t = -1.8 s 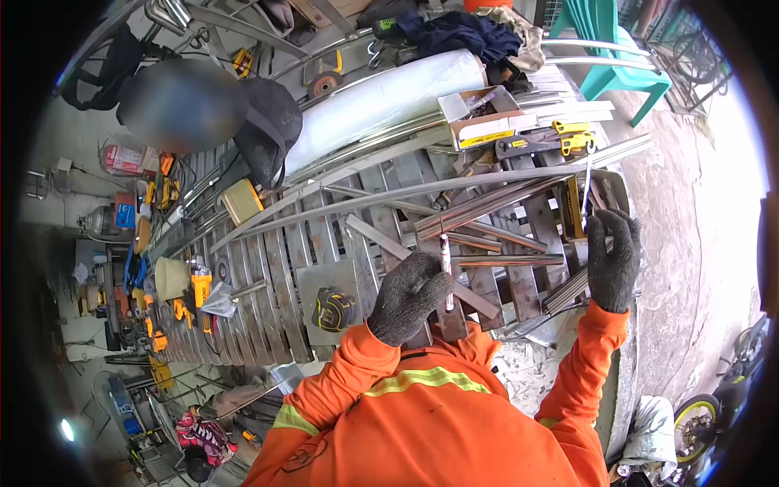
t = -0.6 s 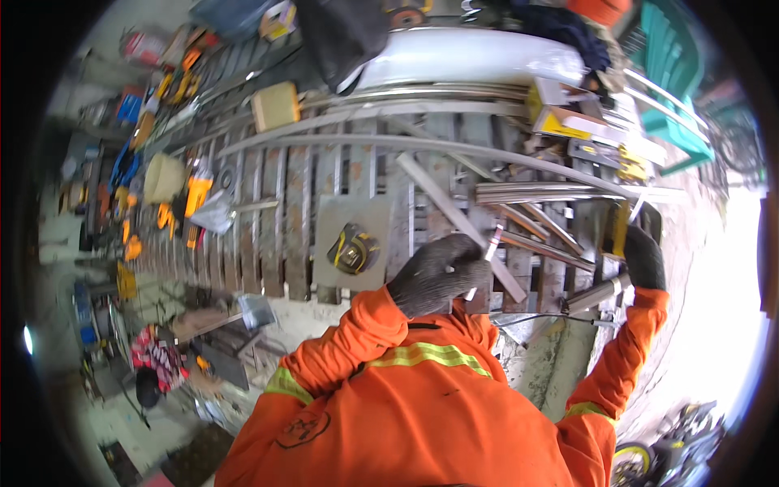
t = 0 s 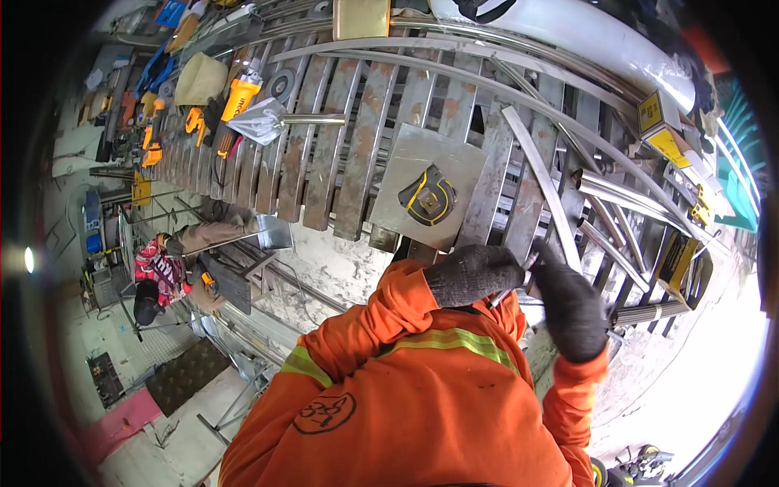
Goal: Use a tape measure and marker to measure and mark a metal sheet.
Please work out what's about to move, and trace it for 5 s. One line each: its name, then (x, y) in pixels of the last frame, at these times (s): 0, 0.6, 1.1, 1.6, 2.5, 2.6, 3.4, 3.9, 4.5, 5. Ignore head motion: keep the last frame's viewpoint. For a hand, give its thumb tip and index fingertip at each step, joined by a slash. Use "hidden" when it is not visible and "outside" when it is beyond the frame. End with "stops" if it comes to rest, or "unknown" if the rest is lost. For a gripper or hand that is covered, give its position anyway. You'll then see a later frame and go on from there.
white and red marker: (516, 278) (497, 294) (393, 304) (468, 281) (465, 269) (465, 269) (444, 266) (451, 264) (460, 286) (434, 285)
black and yellow tape measure: (428, 197) (443, 201) (379, 259) (334, 238) (345, 235) (344, 236) (328, 226) (325, 227) (329, 230) (331, 230)
left hand: (514, 286)/(517, 282) (449, 227)/(448, 175) (377, 299)/(398, 257) (359, 234)/(366, 225) (365, 227)/(368, 221) (365, 226)/(368, 221) (366, 213)/(363, 201) (360, 206)/(354, 196) (360, 206)/(358, 195) (359, 207)/(362, 194)
right hand: (545, 282)/(536, 257) (506, 259)/(507, 232) (366, 291)/(388, 278) (456, 265)/(463, 263) (456, 257)/(463, 246) (456, 257)/(463, 246) (437, 264)/(437, 244) (449, 261)/(444, 241) (442, 263)/(445, 249) (421, 261)/(424, 252)

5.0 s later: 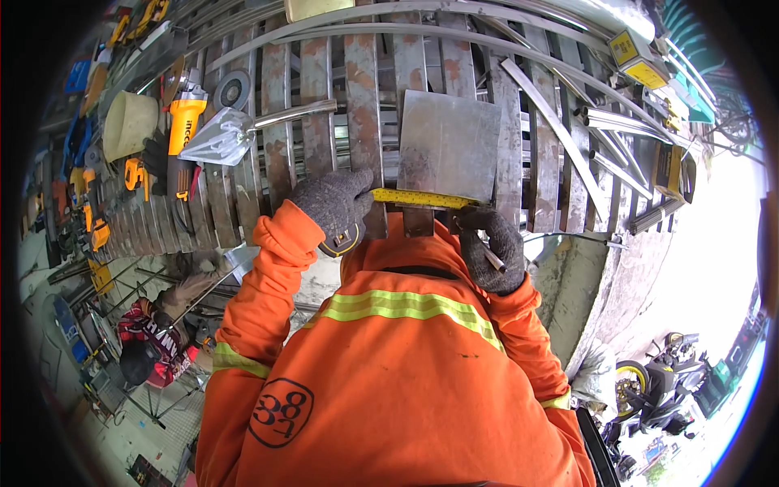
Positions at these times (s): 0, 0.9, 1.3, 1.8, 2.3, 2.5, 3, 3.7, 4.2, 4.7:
white and red marker: (487, 252) (477, 247) (478, 248) (479, 247) (482, 246) (484, 246) (537, 232) (459, 178) (465, 172) (493, 143)
black and yellow tape measure: (342, 235) (338, 236) (339, 235) (339, 235) (340, 236) (340, 235) (336, 172) (333, 137) (343, 145) (348, 150)
left hand: (368, 198)/(364, 184) (366, 197)/(360, 186) (367, 197)/(362, 183) (368, 197)/(362, 185) (366, 196)/(360, 185) (368, 196)/(361, 186) (365, 152)/(374, 137) (355, 112)/(351, 100) (363, 110)/(352, 112) (364, 113)/(356, 112)
right hand: (464, 233)/(465, 223) (457, 237)/(459, 222) (456, 236)/(459, 222) (457, 235)/(460, 221) (457, 235)/(460, 219) (460, 233)/(461, 220) (525, 198)/(526, 183) (443, 200)/(445, 164) (448, 179)/(450, 152) (466, 129)/(463, 118)

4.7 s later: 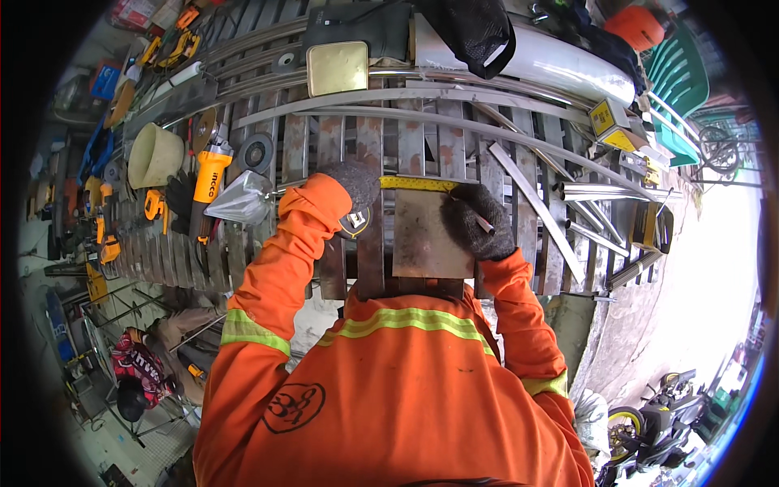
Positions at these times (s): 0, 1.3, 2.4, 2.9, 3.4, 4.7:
white and red marker: (478, 220) (471, 220) (544, 275) (545, 245) (507, 288) (435, 320)
black and yellow tape measure: (354, 218) (351, 222) (337, 232) (321, 222) (324, 230) (324, 230)
straight flat metal bar: (540, 209) (540, 209) (540, 209) (528, 202) (480, 226) (431, 232)
left hand: (370, 186)/(363, 184) (368, 189)/(368, 187) (356, 207)/(345, 176) (338, 212)/(320, 193) (412, 250)/(407, 207) (424, 240)/(426, 188)
right hand: (456, 209)/(454, 198) (449, 215)/(448, 204) (544, 252)/(548, 240) (545, 245)/(544, 234) (502, 278)/(505, 271) (422, 317)/(433, 301)

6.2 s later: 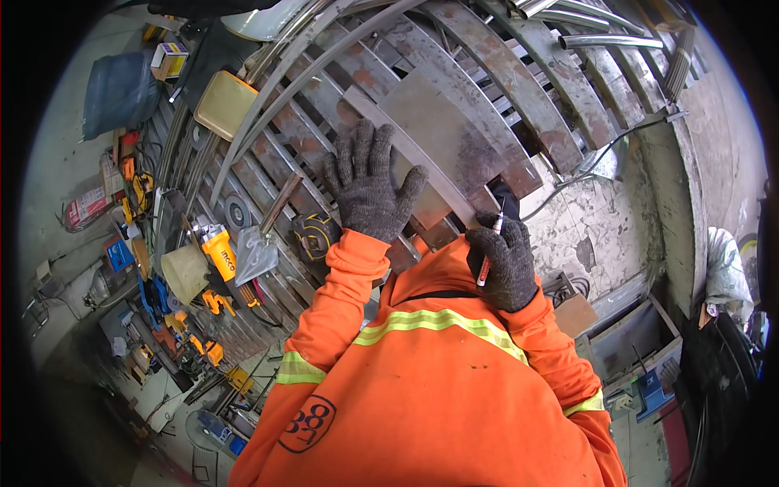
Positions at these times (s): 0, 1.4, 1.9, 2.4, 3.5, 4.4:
white and red marker: (491, 251) (521, 226) (514, 224) (455, 143) (433, 107) (487, 159)
straight flat metal bar: (420, 162) (437, 168) stops
left hand: (422, 172)/(385, 125) (429, 173)/(391, 127) (442, 181)/(392, 127) (446, 179)/(394, 124) stops
right hand: (475, 255)/(471, 234) (494, 217)/(492, 200) (491, 219)/(487, 204) (428, 142)/(424, 133) (399, 113)/(401, 104) (450, 159)/(452, 151)

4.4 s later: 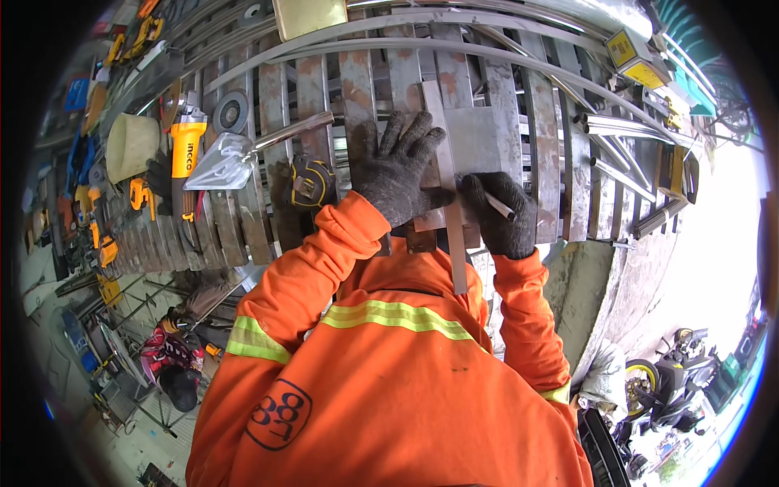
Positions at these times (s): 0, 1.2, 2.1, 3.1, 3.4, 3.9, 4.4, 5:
white and red marker: (497, 205) (491, 247) (486, 143) (504, 280) (551, 284) (566, 223) stops
straight flat metal bar: (448, 186) (449, 185) (449, 185) (484, 169) (544, 184) (543, 135) stops
left hand: (446, 197)/(437, 132) (444, 196)/(439, 131) (446, 193)/(438, 127) (420, 159)/(419, 123) (422, 152)/(419, 117) (399, 152)/(371, 122) (429, 246)/(423, 254) (421, 234)/(429, 225)
right hand: (468, 187)/(473, 182) (468, 232)/(472, 219) (456, 133)/(457, 129) (492, 269)/(505, 255) (543, 272)/(556, 261) (560, 214)/(567, 199) (556, 204)/(558, 188) (557, 205)/(559, 189)

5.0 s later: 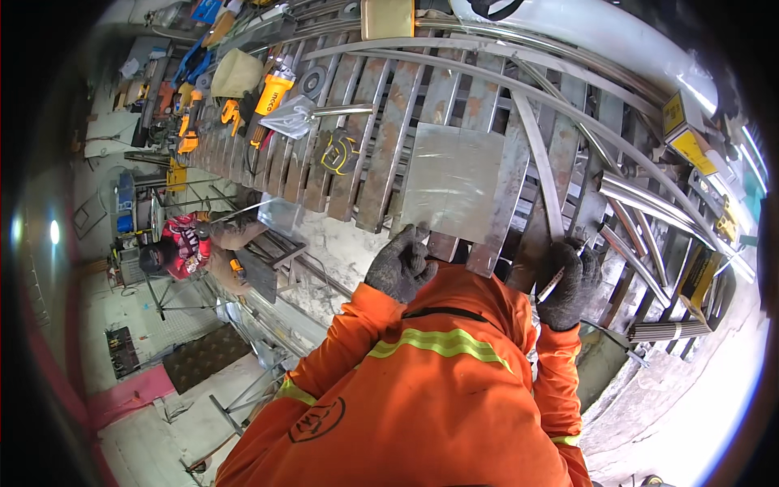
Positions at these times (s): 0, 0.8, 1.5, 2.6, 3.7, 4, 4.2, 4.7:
white and red marker: (553, 282) (558, 282) (557, 280) (561, 282) (451, 238) (420, 201) (436, 171) (459, 156)
black and yellow tape measure: (338, 152) (338, 152) (344, 153) (351, 190) (418, 236) (378, 200) (421, 165) (445, 152)
shiny metal spearhead with tube stem: (298, 116) (298, 116) (298, 116) (298, 116) (298, 116) (298, 116) (303, 119) (343, 121)
left hand: (412, 232)/(425, 229) (391, 178)/(391, 174) (368, 162)/(337, 135) (334, 175)/(345, 153) (419, 238)/(417, 227) (255, 155)/(269, 147) (258, 135)/(272, 132) (295, 103)/(313, 101)
right hand: (553, 262)/(558, 246) (553, 258)/(560, 248) (554, 259)/(563, 243) (558, 260)/(564, 244) (424, 253)/(427, 222) (400, 202)/(398, 181) (420, 173)/(414, 149) (443, 148)/(440, 130)

